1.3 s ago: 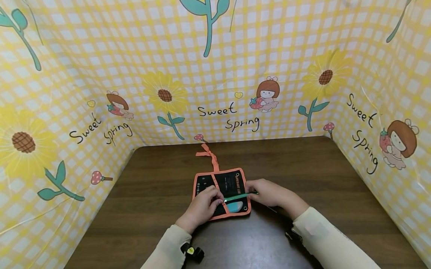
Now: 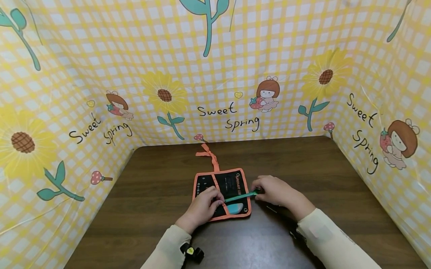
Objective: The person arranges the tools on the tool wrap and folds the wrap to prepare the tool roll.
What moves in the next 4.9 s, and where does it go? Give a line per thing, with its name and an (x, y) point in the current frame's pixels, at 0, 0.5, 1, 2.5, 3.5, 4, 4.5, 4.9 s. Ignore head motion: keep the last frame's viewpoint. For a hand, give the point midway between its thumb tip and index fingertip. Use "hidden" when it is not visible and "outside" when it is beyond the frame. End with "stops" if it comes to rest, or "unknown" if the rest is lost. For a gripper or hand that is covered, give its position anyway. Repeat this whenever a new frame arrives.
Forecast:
green wrench: (241, 197) (241, 197) (238, 197) (233, 198) stops
right hand: (246, 195) (248, 194) (243, 194) (234, 195) (230, 197) (231, 196) (237, 191) (244, 190)

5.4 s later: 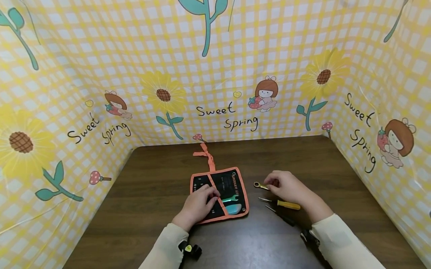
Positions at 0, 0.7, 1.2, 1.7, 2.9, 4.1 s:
gold wrench: (264, 187) (264, 187) (273, 189) (274, 190) (276, 186) (271, 183)
right hand: (258, 185) (274, 186) (279, 194) (283, 194) (280, 189) (271, 183)

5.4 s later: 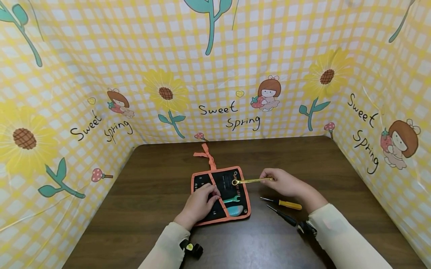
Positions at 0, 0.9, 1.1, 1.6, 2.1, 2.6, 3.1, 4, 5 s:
gold wrench: (253, 181) (242, 185) (241, 187) (238, 188) (233, 192) (232, 194) (237, 193) (234, 192) (229, 194)
right hand: (253, 181) (242, 184) (241, 185) (237, 186) (234, 190) (232, 192) (243, 191) (238, 189) (229, 193)

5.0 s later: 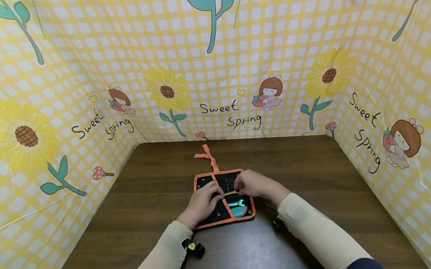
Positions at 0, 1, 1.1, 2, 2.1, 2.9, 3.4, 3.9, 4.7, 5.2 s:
yellow-handled screwdriver: (283, 201) (283, 201) (283, 201) (283, 201) (283, 201) (283, 201) (284, 202) (283, 201) (282, 197) (278, 191)
right hand: (230, 191) (231, 192) (231, 192) (245, 191) (248, 190) (276, 190) (283, 199) (284, 202) (283, 199) (278, 193)

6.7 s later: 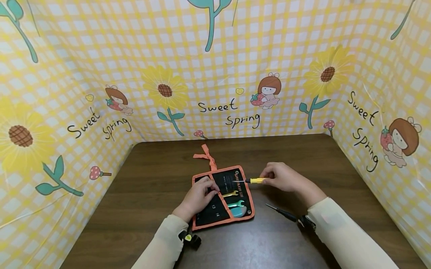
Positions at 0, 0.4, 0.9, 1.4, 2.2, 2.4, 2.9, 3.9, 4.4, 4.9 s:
yellow-handled screwdriver: (253, 181) (249, 180) (243, 182) (239, 185) (237, 185) (236, 184) (231, 187) (228, 188) stops
right hand: (254, 181) (249, 180) (243, 181) (239, 184) (237, 182) (236, 182) (230, 185) (226, 187) (223, 187) (222, 188)

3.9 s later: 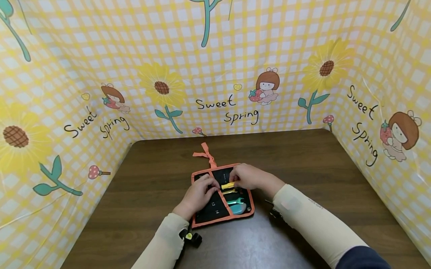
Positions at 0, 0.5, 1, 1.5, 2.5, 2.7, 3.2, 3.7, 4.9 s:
black screwdriver: (275, 207) (275, 207) (275, 207) (275, 207) (275, 207) (275, 207) (275, 207) (275, 207) (285, 207)
right hand: (225, 184) (222, 185) (221, 185) (220, 186) (223, 184) (229, 184) (250, 185) (268, 196) (281, 210)

